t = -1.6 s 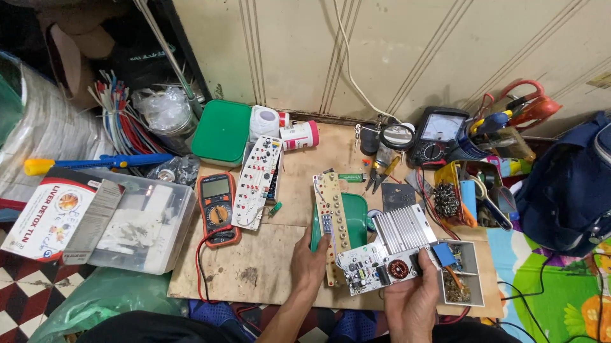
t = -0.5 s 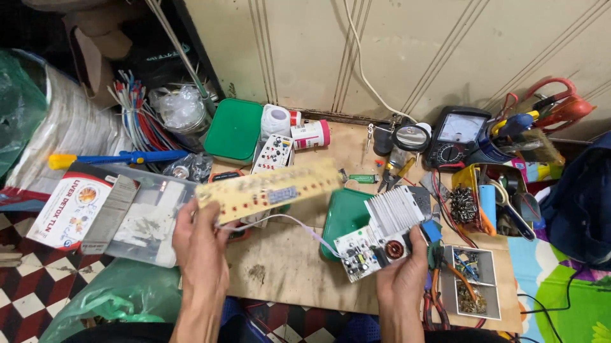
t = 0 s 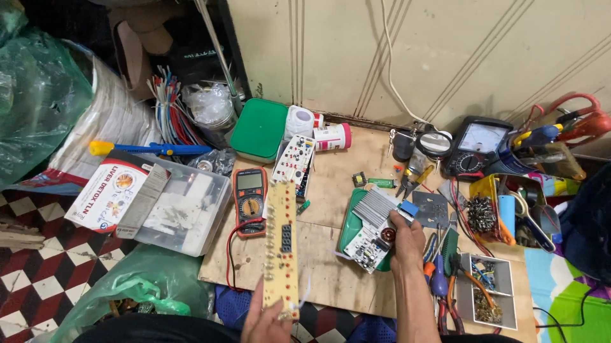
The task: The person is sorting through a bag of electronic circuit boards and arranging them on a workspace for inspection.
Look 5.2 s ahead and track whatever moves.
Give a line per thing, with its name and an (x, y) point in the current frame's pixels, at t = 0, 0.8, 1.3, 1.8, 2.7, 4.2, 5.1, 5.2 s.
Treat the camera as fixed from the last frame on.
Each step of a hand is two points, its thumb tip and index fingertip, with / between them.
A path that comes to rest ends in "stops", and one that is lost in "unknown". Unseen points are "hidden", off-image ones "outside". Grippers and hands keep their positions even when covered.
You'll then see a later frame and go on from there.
long yellow circuit board: (281, 248) (313, 255) (314, 234) (311, 231) (311, 228) (313, 234) stops
left hand: (284, 306)/(266, 279) (304, 295)/(301, 274) (295, 266)/(294, 258) (303, 266)/(303, 258) (316, 267)/(305, 239) (368, 273)/(366, 269) (362, 267)/(366, 271) (364, 267)/(367, 271)
right hand: (391, 213)/(399, 215) (404, 228)/(405, 203) (384, 262)/(383, 235) (397, 266)/(400, 237) (414, 243)/(414, 233) (427, 252)/(426, 242) (427, 258)/(428, 247) (434, 256)/(433, 243)

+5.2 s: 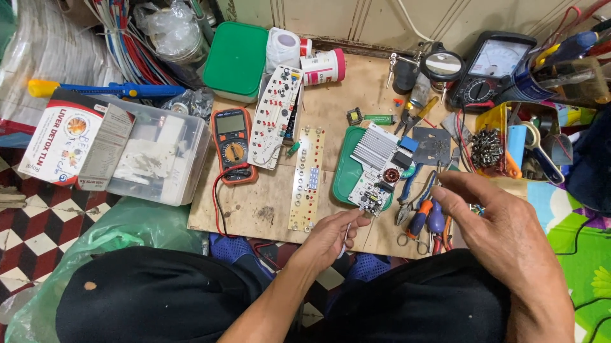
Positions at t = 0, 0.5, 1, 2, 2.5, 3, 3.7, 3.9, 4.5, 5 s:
power board with silver heatsink: (381, 168) (381, 169) (381, 169) (381, 169) (383, 168) (382, 167) (372, 167) (366, 166) (330, 149) (330, 149)
left hand: (360, 210)/(363, 214) (362, 214)/(360, 211) (359, 213)/(356, 212) (375, 217)/(365, 215) (382, 217)/(359, 181) (384, 215)/(364, 195) (385, 215)/(364, 195) (385, 215)/(368, 198) (294, 155)/(271, 139) (274, 142)/(248, 132)
right hand: (438, 195)/(437, 181) (380, 203)/(379, 218) (382, 201)/(381, 219) (378, 245)/(373, 251) (407, 207)/(400, 205) (396, 177)/(399, 161) (396, 155)/(398, 155) (388, 159)/(395, 156) (405, 159)/(405, 157) (351, 149)/(348, 135)

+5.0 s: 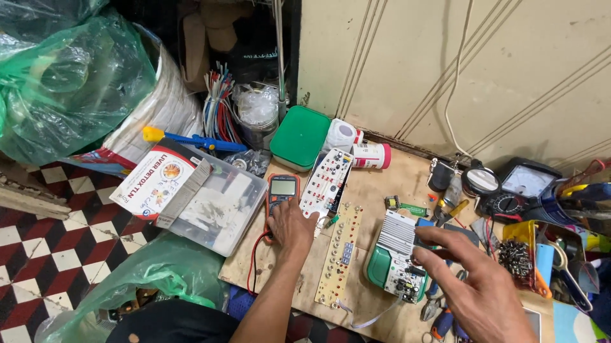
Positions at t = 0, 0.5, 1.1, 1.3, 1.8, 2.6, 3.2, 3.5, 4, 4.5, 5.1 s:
curved white circuit board with red LEDs: (324, 189) (331, 206) (404, 240) (412, 241) (405, 245) (419, 244) (415, 258) (425, 261) (418, 263) (413, 260) (393, 256)
left hand: (318, 215)/(296, 199) (328, 224)/(322, 219) (336, 246)/(338, 231) (350, 264)/(339, 238) (334, 270)/(334, 230) (325, 262)/(323, 261) (341, 286)/(340, 293) (345, 295)/(349, 293) (331, 280)/(336, 280) (343, 279)/(341, 261) (326, 267)/(320, 251)
right hand: (421, 255)/(414, 239) (397, 239)/(389, 238) (427, 249)/(421, 242) (434, 255)/(427, 242) (427, 257)/(422, 249) (431, 259)/(430, 244) (442, 258)/(439, 255) (452, 260)/(449, 259) (443, 265)/(441, 257) (435, 266)/(434, 256) (441, 276)/(412, 254)

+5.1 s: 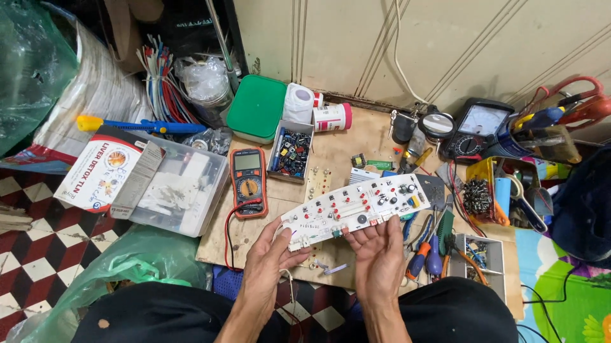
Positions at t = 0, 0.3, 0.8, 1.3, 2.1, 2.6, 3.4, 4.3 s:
curved white circuit board with red LEDs: (353, 209) (342, 208) (334, 211) (330, 212) (327, 212) (326, 214) (316, 220) (350, 254)
left hand: (288, 229)/(285, 215) (276, 225)/(271, 211) (263, 224)/(260, 211) (260, 221)/(258, 205) (253, 220)/(252, 201) (244, 225)/(251, 200) (241, 222)/(245, 201) (270, 272)/(261, 247)
right hand: (397, 219)/(372, 203) (362, 220)/(354, 226) (388, 219)/(385, 228) (402, 220)/(402, 203) (397, 217)/(398, 210) (395, 222)/(410, 212) (401, 220)/(392, 197) (394, 239)/(374, 194)

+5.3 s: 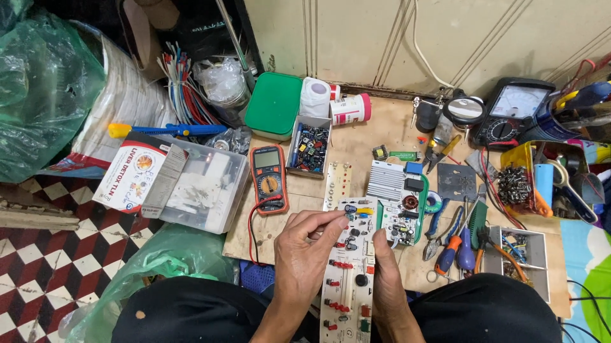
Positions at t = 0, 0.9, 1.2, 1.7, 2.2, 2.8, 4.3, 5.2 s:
curved white circuit board with red LEDs: (349, 276) (376, 280) (382, 278) (348, 273) (353, 265) (352, 265) (297, 152) (296, 153)
left hand: (345, 222)/(347, 215) (339, 217)/(346, 212) (341, 215)/(350, 209) (339, 230)/(348, 211) (327, 223)/(326, 214) (324, 222)/(326, 215) (339, 145)/(327, 129) (353, 267)/(358, 260)
right hand: (380, 228)/(349, 206) (387, 225)/(342, 228) (388, 224)/(341, 231) (354, 230)/(356, 209) (330, 240)/(360, 203) (325, 244)/(361, 204) (452, 214)/(466, 191) (512, 241)/(505, 227)

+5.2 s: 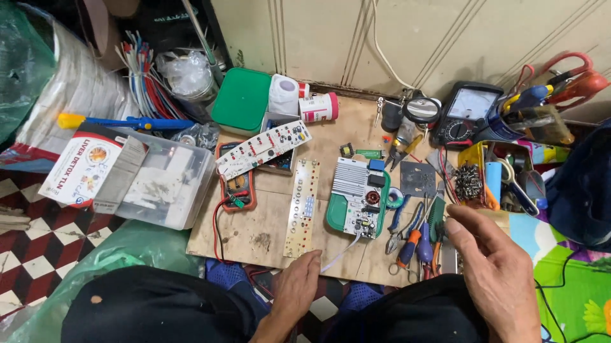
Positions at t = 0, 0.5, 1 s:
long yellow circuit board: (302, 209) (303, 211) (214, 230)
left hand: (315, 259)/(321, 254) (313, 265)/(309, 249) (213, 264)/(224, 241)
right hand: (450, 226)/(446, 214) (441, 229)/(447, 202) (328, 245)/(338, 225)

